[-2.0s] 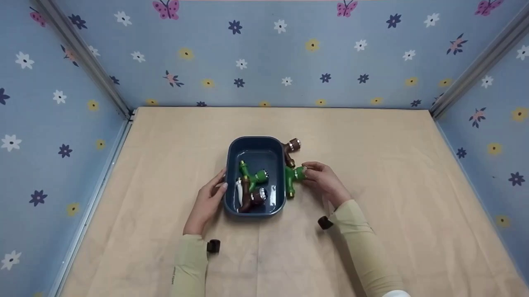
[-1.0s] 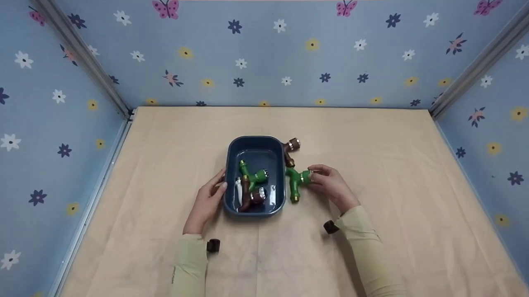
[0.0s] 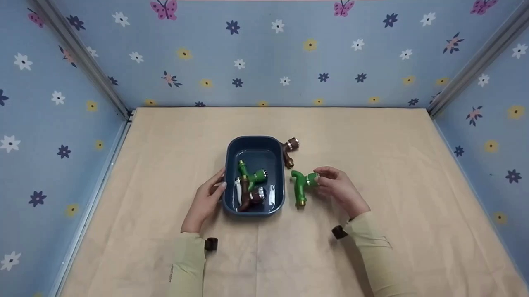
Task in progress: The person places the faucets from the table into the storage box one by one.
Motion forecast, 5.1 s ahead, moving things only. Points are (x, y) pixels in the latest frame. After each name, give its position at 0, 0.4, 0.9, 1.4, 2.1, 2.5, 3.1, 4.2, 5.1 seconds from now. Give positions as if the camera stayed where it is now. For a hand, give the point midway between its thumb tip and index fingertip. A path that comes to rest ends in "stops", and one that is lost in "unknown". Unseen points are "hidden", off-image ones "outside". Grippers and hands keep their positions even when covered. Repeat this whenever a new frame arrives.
green faucet: (302, 182) (302, 179) (297, 172) (287, 165) (278, 161) (273, 158) (268, 154) (260, 152) (252, 154)
right hand: (309, 172) (309, 170) (305, 163) (295, 156) (285, 151) (280, 148) (275, 145) (265, 144) (256, 145)

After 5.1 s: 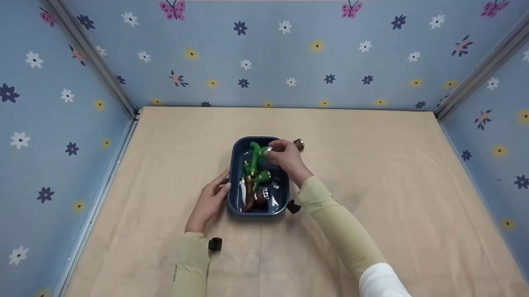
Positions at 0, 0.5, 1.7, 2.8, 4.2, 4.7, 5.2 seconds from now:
right hand: (261, 145) (259, 146) (265, 139) (267, 141) (271, 145) (273, 147) (281, 149)

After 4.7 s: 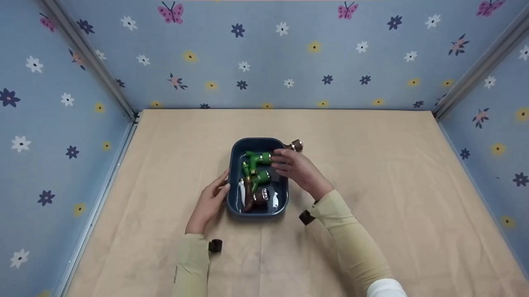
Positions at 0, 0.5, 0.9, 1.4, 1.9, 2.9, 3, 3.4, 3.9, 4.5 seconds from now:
right hand: (272, 148) (279, 150) (286, 151) (295, 154) (301, 160) (308, 167) (309, 166) (312, 164) (311, 159) (310, 152)

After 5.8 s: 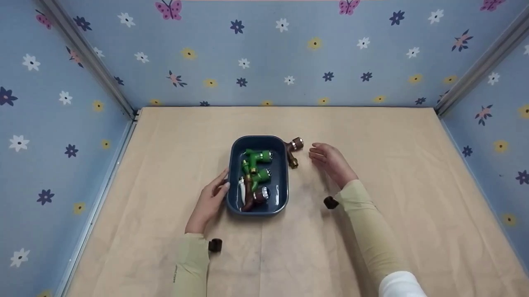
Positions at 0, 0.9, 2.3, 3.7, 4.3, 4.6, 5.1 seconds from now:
brown faucet: (292, 149) (292, 149) (291, 151) (293, 154) (294, 155) (295, 156) (299, 158)
right hand: (309, 142) (305, 138) (298, 133) (297, 145) (301, 146) (302, 149) (307, 152)

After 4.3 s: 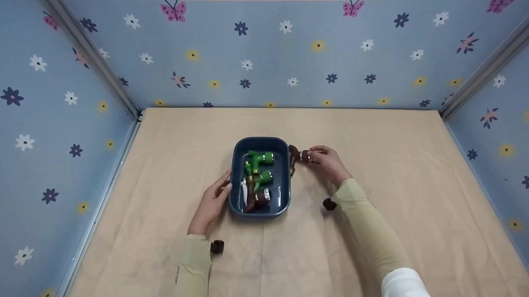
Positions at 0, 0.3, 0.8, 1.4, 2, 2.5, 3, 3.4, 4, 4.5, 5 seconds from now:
brown faucet: (297, 157) (298, 158) (302, 160) (308, 169) (313, 171) (307, 168) (297, 166) (290, 166) (277, 166) (270, 167) (262, 170)
right hand: (303, 148) (304, 151) (309, 154) (316, 163) (322, 166) (318, 163) (308, 160) (300, 159) (287, 161) (279, 161) (272, 162)

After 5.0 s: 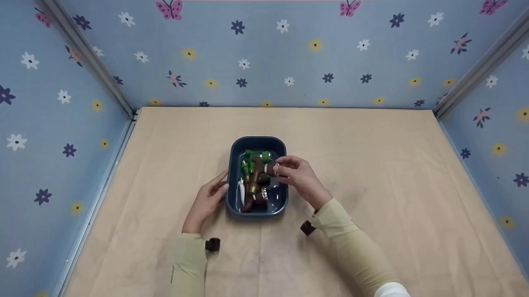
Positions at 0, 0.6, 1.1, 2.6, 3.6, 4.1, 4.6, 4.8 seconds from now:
brown faucet: (260, 169) (251, 175) (248, 178) (241, 183) stops
left hand: (223, 173) (223, 173) (223, 173) (223, 174) (222, 173) (222, 174) (221, 180) (221, 184)
right hand: (269, 162) (260, 167) (255, 169) (246, 174) (266, 167) (284, 171) (305, 180) (312, 182)

